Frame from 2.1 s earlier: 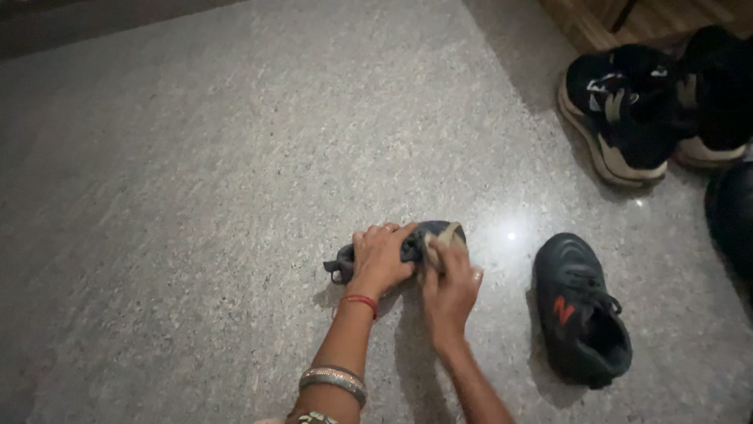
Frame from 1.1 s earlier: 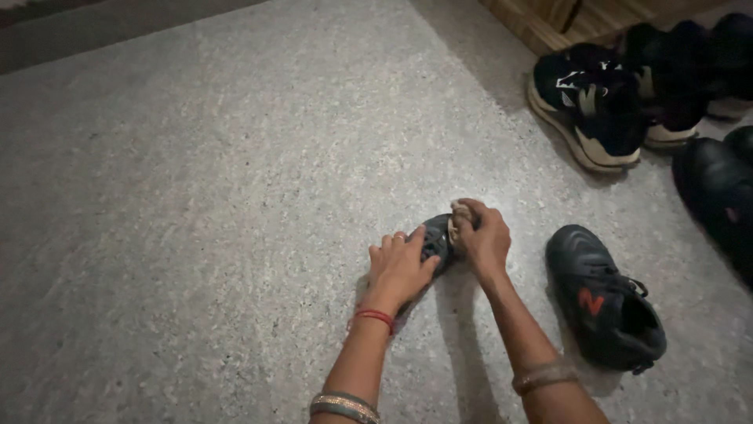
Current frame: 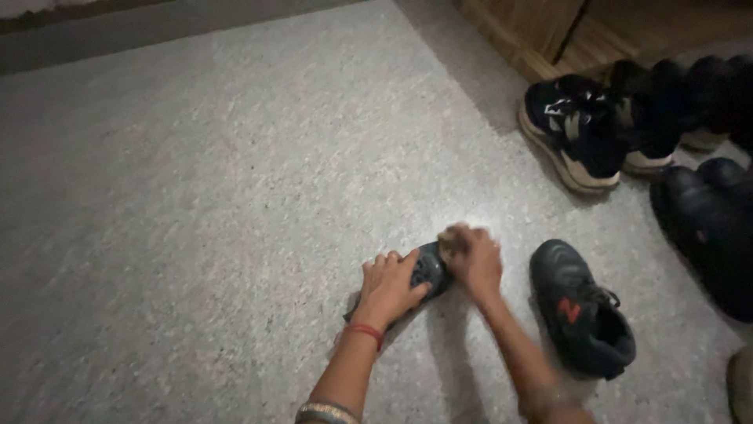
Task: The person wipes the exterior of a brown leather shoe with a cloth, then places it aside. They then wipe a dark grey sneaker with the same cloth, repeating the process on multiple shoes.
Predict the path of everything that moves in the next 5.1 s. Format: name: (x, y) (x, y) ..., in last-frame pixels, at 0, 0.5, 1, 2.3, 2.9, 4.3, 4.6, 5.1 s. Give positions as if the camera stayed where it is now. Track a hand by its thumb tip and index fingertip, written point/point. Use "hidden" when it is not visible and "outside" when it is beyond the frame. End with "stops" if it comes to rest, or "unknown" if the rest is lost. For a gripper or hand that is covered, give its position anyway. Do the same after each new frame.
dark grey sneaker with orange N logo: (416, 276) (419, 277) (420, 275) (411, 275) (396, 274) (397, 281) stops
beige cloth: (449, 244) (447, 239) (452, 236) (459, 284) (424, 270) (420, 257) (412, 286) (408, 278)
left hand: (428, 289)/(415, 249) (429, 290)/(418, 250) (429, 289)/(417, 250) (395, 247)/(390, 209) (394, 257)/(384, 244) (392, 248)/(385, 241) (391, 250)/(382, 244) (387, 252)/(379, 246)
right hand: (448, 250)/(448, 231) (443, 243)/(443, 226) (460, 231)/(459, 216) (467, 278)/(465, 255) (425, 292)/(415, 266) (426, 260)/(430, 237) (410, 317)/(401, 288) (412, 308)/(398, 283)

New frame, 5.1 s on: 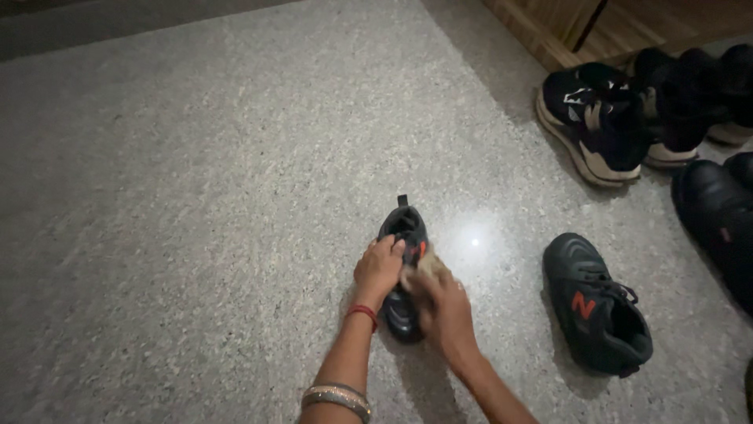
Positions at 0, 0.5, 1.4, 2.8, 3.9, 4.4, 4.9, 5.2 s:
dark grey sneaker with orange N logo: (402, 271) (407, 280) (411, 276) (449, 221) (436, 225) (436, 218) (435, 235) (445, 236)
beige cloth: (421, 269) (420, 246) (435, 264) (479, 180) (456, 191) (454, 186) (435, 175) (449, 185)
left hand: (401, 244)/(392, 237) (400, 245)/(394, 246) (403, 245)/(395, 242) (434, 206)/(433, 165) (419, 221)/(413, 164) (426, 216)/(416, 160) (431, 192)/(435, 175) (433, 215)/(428, 164)
right hand: (423, 298)/(411, 273) (426, 278)/(417, 255) (438, 269)/(439, 250) (478, 199)/(482, 178) (456, 204)/(456, 189) (460, 202)/(459, 184) (449, 203)/(442, 179) (464, 197)/(458, 172)

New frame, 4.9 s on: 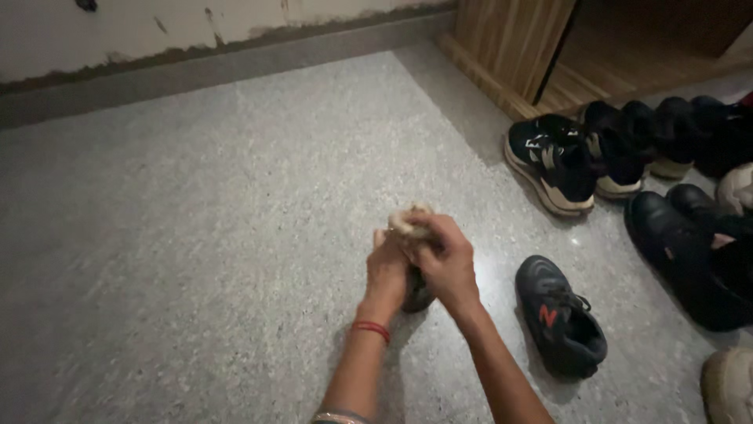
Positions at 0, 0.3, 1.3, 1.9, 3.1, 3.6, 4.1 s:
dark grey sneaker with orange N logo: (414, 280) (423, 280) (423, 279) (408, 292) (433, 295) (408, 291) (404, 290)
beige cloth: (411, 225) (423, 233) (427, 242) (455, 272) (519, 278) (412, 255) (410, 253)
left hand: (409, 240)/(411, 225) (411, 261)/(405, 215) (420, 253)/(418, 216) (402, 258)/(338, 244) (429, 304)/(418, 289) (397, 242)/(402, 262) (382, 246)/(390, 264)
right hand: (424, 250)/(417, 229) (437, 244)/(429, 222) (442, 262)/(432, 238) (459, 272)/(459, 249) (545, 257)/(530, 250) (413, 261)/(423, 244) (409, 259)/(418, 244)

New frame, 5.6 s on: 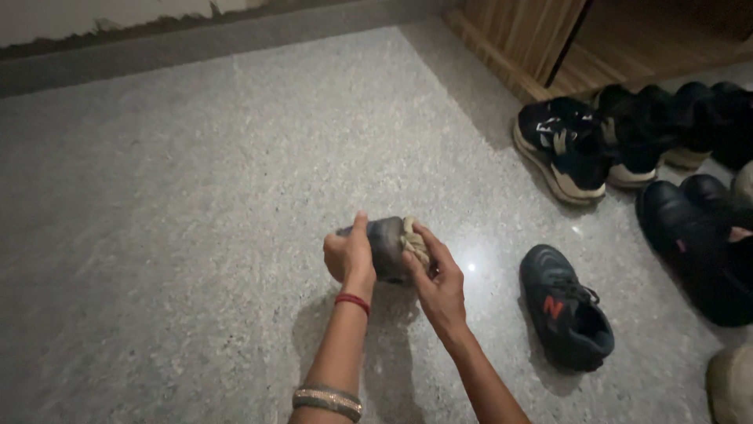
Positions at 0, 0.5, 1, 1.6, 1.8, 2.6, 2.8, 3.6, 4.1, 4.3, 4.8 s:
dark grey sneaker with orange N logo: (385, 249) (404, 265) (399, 275) (406, 248) (410, 245) (402, 249) (398, 251) (400, 251) (397, 245) (396, 247) (401, 230)
beige cloth: (414, 244) (416, 234) (426, 243) (432, 254) (431, 224) (425, 257) (418, 248) (424, 245) (418, 243) (423, 256) (437, 273)
left hand: (362, 215)/(345, 237) (391, 217)/(394, 224) (395, 213)/(396, 222) (395, 203)/(397, 211) (396, 201)/(396, 211) (409, 213)/(398, 211) (410, 221)/(397, 215) (410, 222)/(399, 217) (406, 216)/(395, 209) (405, 216)/(385, 204) (422, 229)/(384, 183)
right hand: (408, 259)/(417, 231) (417, 250)/(419, 228) (419, 254)/(426, 236) (424, 252)/(431, 234) (425, 243)/(429, 225) (421, 260)/(425, 243) (421, 257)/(426, 238) (419, 257)/(423, 238) (413, 253)/(420, 234) (420, 260)/(426, 239) (441, 264)/(452, 239)

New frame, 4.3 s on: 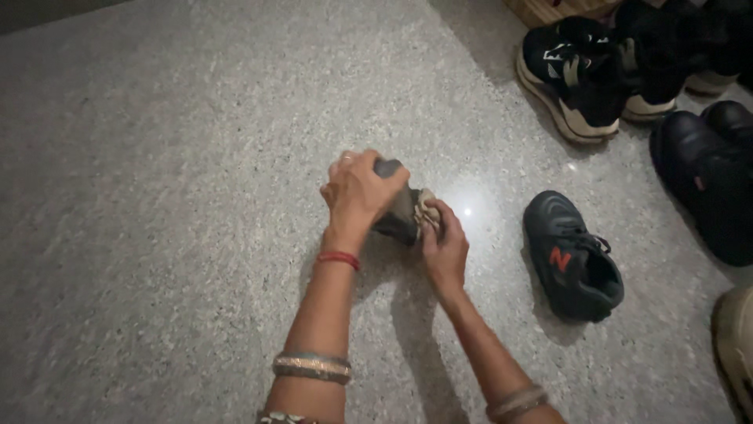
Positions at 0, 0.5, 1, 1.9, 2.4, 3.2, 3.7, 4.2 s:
dark grey sneaker with orange N logo: (397, 206) (401, 187) (406, 152) (444, 128) (434, 130) (208, 101) hidden hidden
beige cloth: (427, 212) (444, 229) (492, 184) stops
left hand: (404, 170)/(381, 157) (424, 183)/(377, 132) (421, 198)/(440, 160) (431, 174)/(411, 146) (425, 196)/(393, 158) (296, 216)/(180, 181) unknown
right hand: (424, 218)/(430, 194) (448, 219)/(459, 191) (441, 186)/(437, 162) (451, 157)/(454, 151) (453, 166)/(453, 147) (303, 148)/(286, 93) unknown

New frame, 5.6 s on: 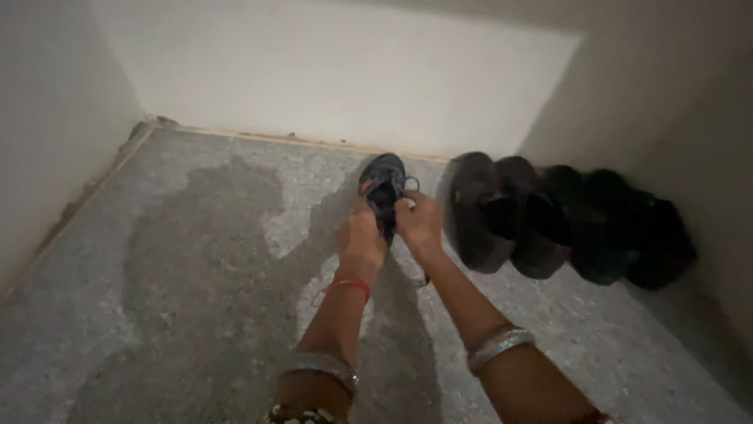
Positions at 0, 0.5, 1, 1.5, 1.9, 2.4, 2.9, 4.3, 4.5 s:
dark grey sneaker with orange N logo: (382, 192) (395, 199) (404, 265) (404, 265) hidden hidden hidden hidden hidden
left hand: (383, 227)/(362, 198) (387, 233)/(374, 213) (613, 235)/(613, 210) unknown
right hand: (403, 200)/(403, 193) (425, 204)/(430, 214) (688, 237)/(666, 213) unknown

